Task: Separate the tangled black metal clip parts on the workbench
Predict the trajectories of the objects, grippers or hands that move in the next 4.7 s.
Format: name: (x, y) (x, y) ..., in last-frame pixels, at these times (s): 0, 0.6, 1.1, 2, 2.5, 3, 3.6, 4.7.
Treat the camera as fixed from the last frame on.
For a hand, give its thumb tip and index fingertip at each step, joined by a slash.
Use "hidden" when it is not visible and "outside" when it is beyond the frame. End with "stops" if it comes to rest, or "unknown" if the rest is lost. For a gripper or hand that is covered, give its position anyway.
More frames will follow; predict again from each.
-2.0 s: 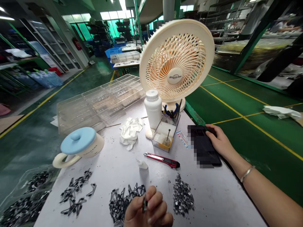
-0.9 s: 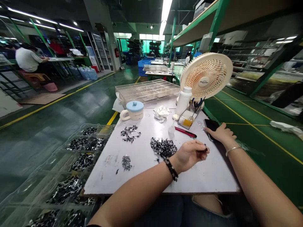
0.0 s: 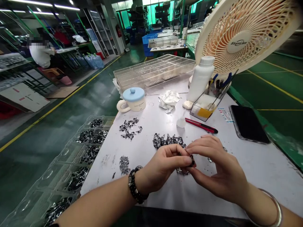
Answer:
black angular metal clip: (192, 161) (189, 159) (194, 154) (190, 148) (189, 148) (191, 151) (191, 151) hidden
left hand: (195, 162)/(186, 162) (195, 165)/(189, 163) (191, 162)/(185, 143) (192, 153)/(183, 148) (189, 152)/(183, 148) (192, 156)/(186, 152) (192, 156)/(186, 152) (139, 127)/(137, 123)
right hand: (191, 165)/(188, 154) (193, 163)/(195, 157) (197, 158)/(202, 147) (195, 153)/(194, 144) (195, 156)/(199, 142) (198, 152)/(200, 150) (198, 152)/(199, 150) (202, 143)/(207, 133)

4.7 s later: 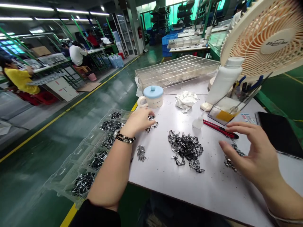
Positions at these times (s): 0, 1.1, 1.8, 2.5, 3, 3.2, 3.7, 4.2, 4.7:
black angular metal clip: hidden hidden (202, 152) (197, 155) (195, 154) (195, 150) (190, 145) (197, 153) (197, 158)
small translucent glue bottle: (198, 123) (198, 123) (198, 123) (198, 123) (198, 123) (198, 123) (198, 123) (214, 117) (231, 129)
left hand: (156, 121)/(155, 117) (180, 141)/(187, 124) (197, 156)/(195, 138) (194, 155)/(197, 154) (201, 165)/(201, 141) (199, 159)/(194, 143) (195, 153)/(190, 141) (196, 159)/(194, 149) (195, 161)/(195, 150)
right hand: (221, 141)/(227, 133) (213, 153)/(209, 145) (205, 157)/(202, 152) (202, 162)/(201, 155) (198, 159)/(198, 161) (199, 156)/(202, 158) (203, 135)/(205, 126) (212, 113)/(216, 119) (231, 122)/(225, 128)

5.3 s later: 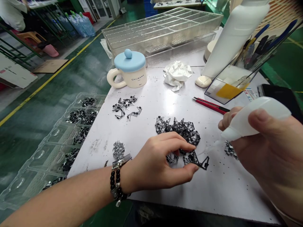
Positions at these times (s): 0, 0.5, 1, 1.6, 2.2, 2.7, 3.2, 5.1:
small translucent glue bottle: (251, 119) (251, 119) (252, 118) (252, 119) (263, 115) (259, 117) (264, 112) hidden
left hand: (198, 168)/(198, 150) (197, 167)/(198, 151) (197, 167)/(198, 151) (199, 168)/(197, 151) (198, 167)/(198, 149) (198, 167)/(196, 149) (199, 167)/(196, 149) outside/(211, 224)
right hand: (245, 110)/(238, 117) (247, 111)/(241, 118) (246, 110)/(241, 115) (246, 112)/(240, 117) (259, 105)/(256, 121) (254, 108)/(247, 118) (264, 102)/(265, 116) unknown

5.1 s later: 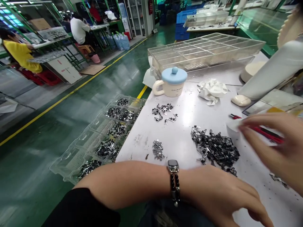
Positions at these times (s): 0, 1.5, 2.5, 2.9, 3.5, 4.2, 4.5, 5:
black angular metal clip: hidden hidden (242, 171) (232, 153) (234, 154) (233, 155) (237, 156) (243, 161)
tiny silver metal piece: hidden hidden (268, 147) (260, 149) (235, 152) (234, 155) hidden hidden
left hand: outside outside (243, 176)/(241, 164) (233, 156)/(232, 147) (238, 157)/(231, 149) (236, 155)/(230, 150) (240, 161)/(231, 151) (248, 169)/(232, 158)

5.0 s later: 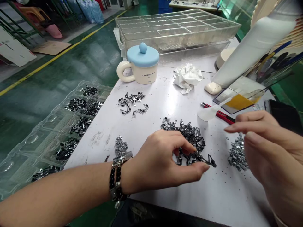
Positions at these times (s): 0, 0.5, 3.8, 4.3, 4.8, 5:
black angular metal clip: (204, 160) (205, 161) (195, 159) (194, 159) (189, 157) (188, 157)
thin black rod tool: hidden hidden (238, 140) (253, 109) (262, 90) (262, 85)
left hand: (207, 170)/(194, 156) (210, 172)/(196, 157) (194, 166)/(190, 155) (194, 166)/(190, 156) (189, 162)/(190, 156) (189, 159)/(190, 154)

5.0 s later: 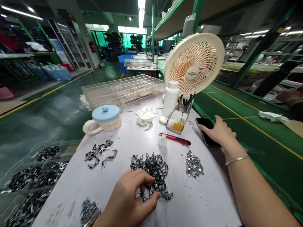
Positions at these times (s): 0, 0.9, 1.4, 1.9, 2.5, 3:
right hand: (199, 123)/(213, 117) (184, 144)/(187, 141) (182, 143)/(185, 138) (177, 139)/(179, 135) (199, 140)/(195, 139) (170, 164)/(170, 158)

